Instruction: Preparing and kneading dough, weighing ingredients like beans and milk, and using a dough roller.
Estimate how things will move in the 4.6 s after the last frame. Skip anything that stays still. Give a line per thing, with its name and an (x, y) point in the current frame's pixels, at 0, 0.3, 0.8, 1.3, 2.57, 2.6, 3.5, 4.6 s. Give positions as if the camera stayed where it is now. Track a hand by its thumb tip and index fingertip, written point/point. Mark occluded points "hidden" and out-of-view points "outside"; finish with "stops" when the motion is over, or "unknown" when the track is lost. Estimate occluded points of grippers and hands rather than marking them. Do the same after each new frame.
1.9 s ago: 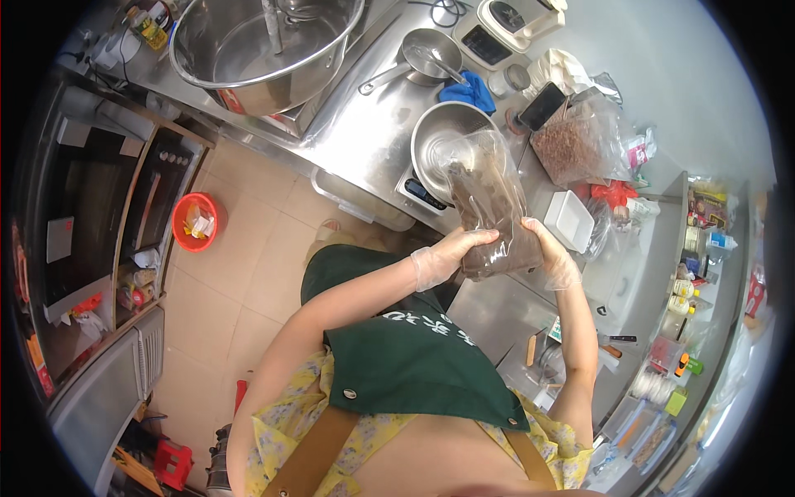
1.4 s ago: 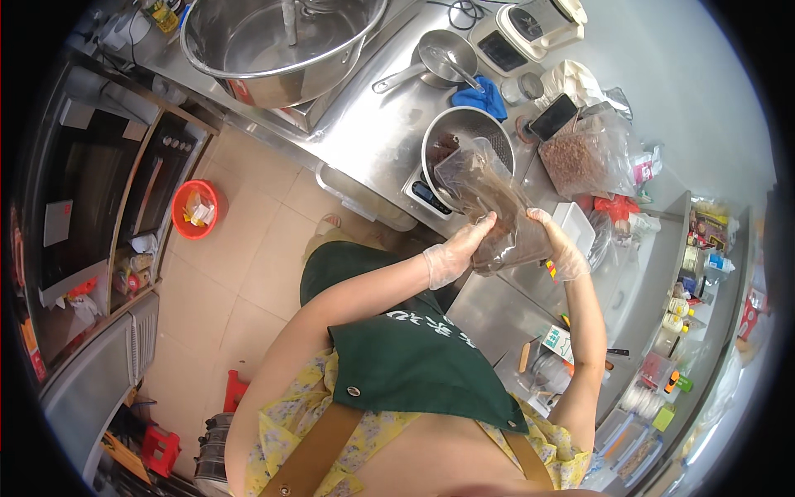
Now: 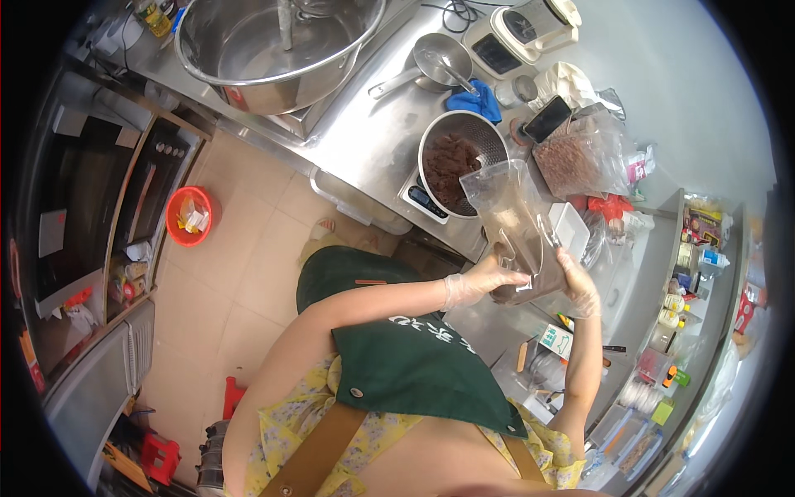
clear zip bag of brown powder: (514, 231) (514, 241) (517, 235) (513, 226) (499, 220) (499, 219) (519, 216) (506, 238)
left hand: (526, 279)/(520, 248) (523, 296)/(517, 255) (523, 298)/(519, 255) (516, 261)/(514, 248) (498, 253)/(507, 251) (496, 251)/(507, 251) (526, 249)/(537, 246) (484, 211)/(511, 224)
right hand: (558, 250)/(546, 244) (551, 266)/(542, 256) (556, 258)/(544, 253) (554, 248)/(537, 245) (537, 243)/(531, 225) (536, 243)/(531, 226) (566, 233)/(550, 230) (545, 266)/(536, 246)

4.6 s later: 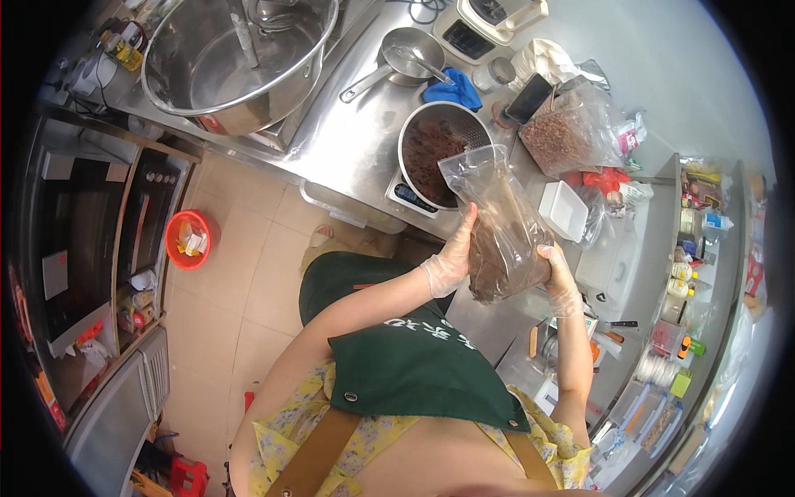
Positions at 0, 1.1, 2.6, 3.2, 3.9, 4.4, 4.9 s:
clear zip bag of brown powder: (498, 226) (480, 221) (533, 245) (534, 241) (548, 244) stops
left hand: (470, 202)/(501, 211) (467, 195)/(459, 170) (519, 253)/(538, 234) (539, 230)/(542, 228) (449, 212)/(455, 197) (333, 234)/(336, 221) (355, 224)/(363, 216)
right hand: (542, 250)/(531, 230) (501, 267)/(512, 239) (559, 259)/(564, 250) (560, 256)/(560, 250) (483, 215)/(508, 190) (413, 169)/(430, 140) (420, 161)/(432, 142)

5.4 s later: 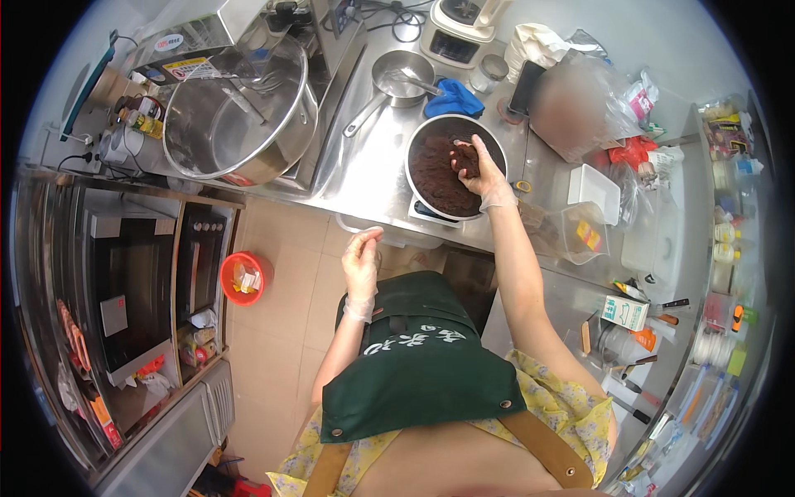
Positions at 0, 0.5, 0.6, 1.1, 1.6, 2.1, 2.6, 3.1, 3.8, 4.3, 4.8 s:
left hand: (374, 241)/(380, 233) (395, 196)/(400, 187) (414, 171)/(419, 161) (501, 140)/(516, 140) (586, 192)/(596, 208) (593, 206)/(590, 215) (480, 127)/(486, 130) (426, 204)/(405, 185) (426, 205)/(415, 181) (428, 205)/(417, 180) (424, 199)/(405, 173)
right hand: (470, 141)/(460, 147) (486, 146)/(474, 145) (487, 147)/(475, 146) (536, 152)/(524, 149) (587, 208)/(581, 202) (580, 204)/(568, 204) (596, 205)/(585, 194) (439, 148)/(451, 139) (459, 157)/(470, 145) (434, 168)/(450, 146) (454, 147)/(454, 142)

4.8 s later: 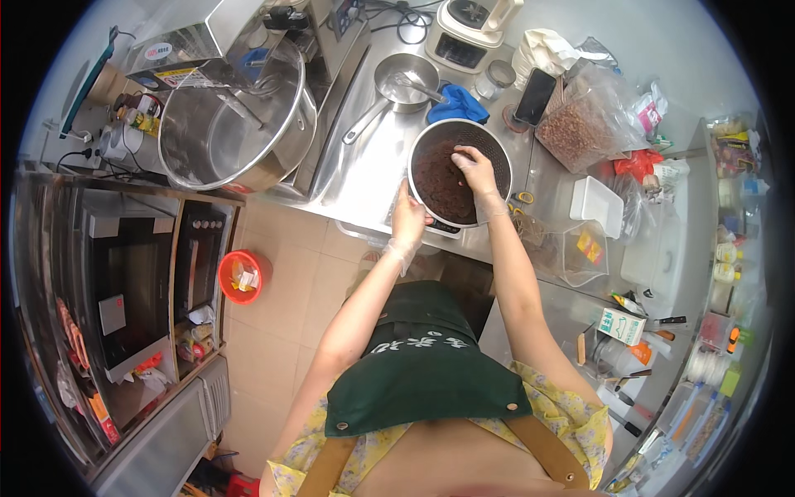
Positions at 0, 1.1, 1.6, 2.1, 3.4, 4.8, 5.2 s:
left hand: (423, 208)/(405, 181) (392, 182)/(395, 171) (453, 144)/(469, 148) (587, 204)/(599, 219) (408, 157)/(414, 153) (481, 200)/(480, 166) (479, 202)/(482, 170)
right hand: (455, 157)/(456, 151) (492, 147)/(476, 151) (495, 149)/(481, 149) (611, 230)/(599, 219) (488, 166)/(476, 168) (517, 167)/(478, 166) (517, 176)/(480, 168)

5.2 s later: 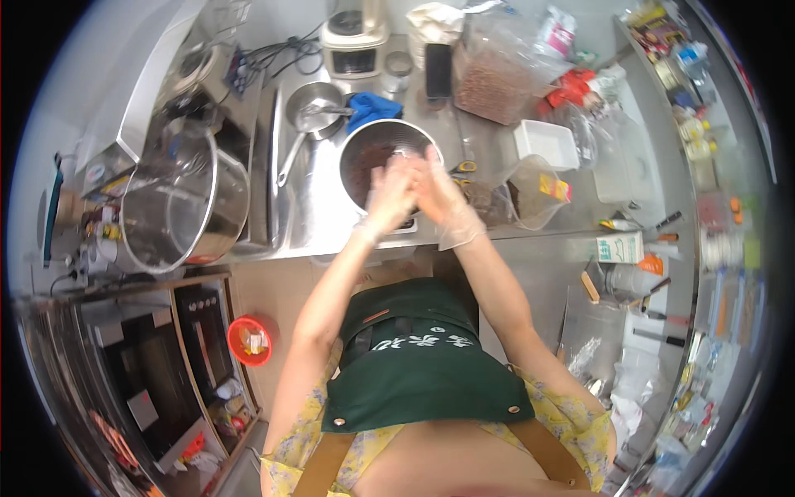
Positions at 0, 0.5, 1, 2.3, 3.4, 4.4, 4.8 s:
clear zip bag of brown powder: (522, 195) (548, 190) (541, 193) (557, 95) stops
left hand: (415, 191)/(406, 161) (495, 228)/(493, 159) (492, 171)/(495, 177) (520, 68)/(524, 58) (308, 267)/(308, 260) (363, 174)/(364, 161) (327, 228)/(330, 221)
right hand: (437, 151)/(403, 160) (560, 217)/(569, 191) (549, 197)/(549, 195) (537, 142)/(538, 138) (404, 250)/(393, 233) (426, 249)/(422, 230) (413, 249)/(408, 228)

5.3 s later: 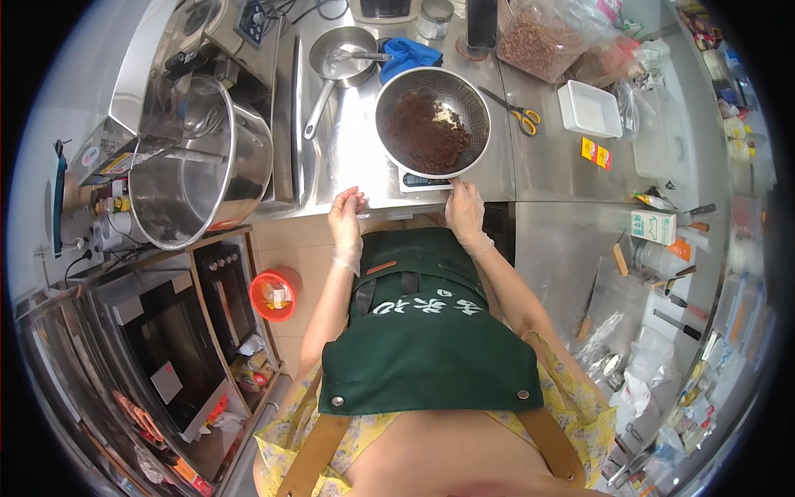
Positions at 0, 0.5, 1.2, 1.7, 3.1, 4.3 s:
white and green milk carton: (652, 226) (652, 226) (645, 227) (634, 235) (517, 198) (535, 180)
left hand: (354, 198)/(358, 189) (355, 191)/(357, 183) (361, 162)/(361, 148) (474, 179)/(476, 170) (515, 219)/(509, 192) (526, 205)/(520, 170)
right hand: (456, 197)/(454, 178) (506, 216)/(515, 193) (655, 231)/(669, 231) (644, 239)/(657, 233) (524, 189)/(527, 154) (541, 194)/(552, 162)

